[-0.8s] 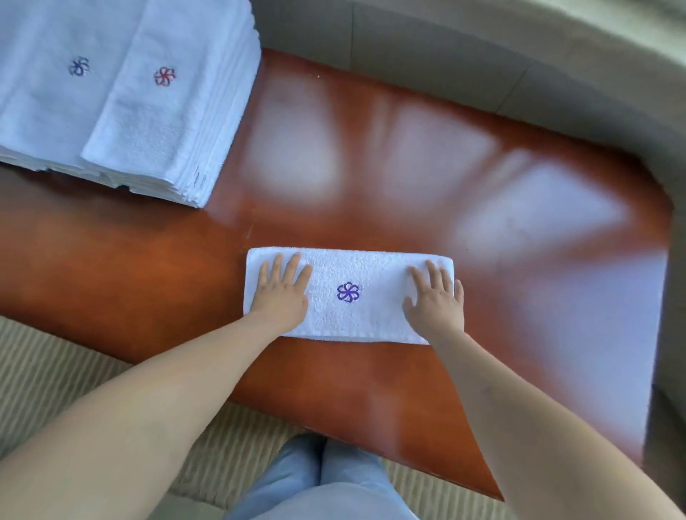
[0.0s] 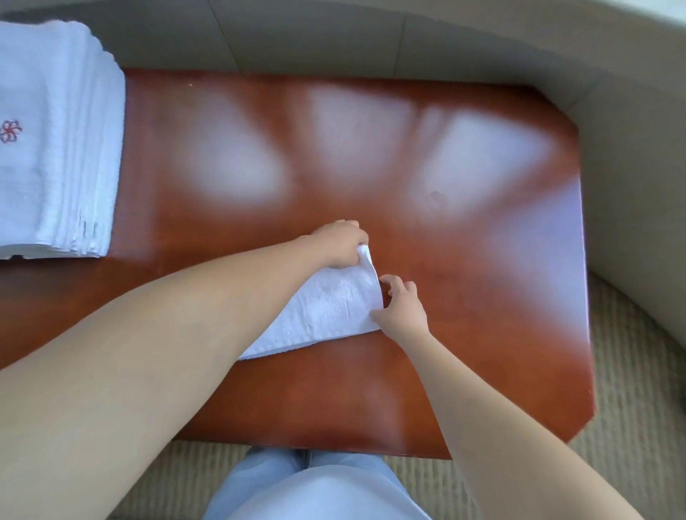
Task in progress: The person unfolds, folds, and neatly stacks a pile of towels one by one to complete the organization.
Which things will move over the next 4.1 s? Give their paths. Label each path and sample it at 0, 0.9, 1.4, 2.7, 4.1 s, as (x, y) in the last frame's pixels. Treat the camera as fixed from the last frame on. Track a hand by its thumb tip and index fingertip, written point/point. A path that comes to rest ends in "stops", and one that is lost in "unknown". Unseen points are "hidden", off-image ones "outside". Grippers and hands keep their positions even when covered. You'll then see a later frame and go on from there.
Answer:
white towel with purple flower: (300, 312) (14, 349) outside outside outside
left hand: (348, 247)/(355, 256) outside outside outside outside
right hand: (381, 314)/(381, 284) (60, 274)/(46, 270) outside outside outside

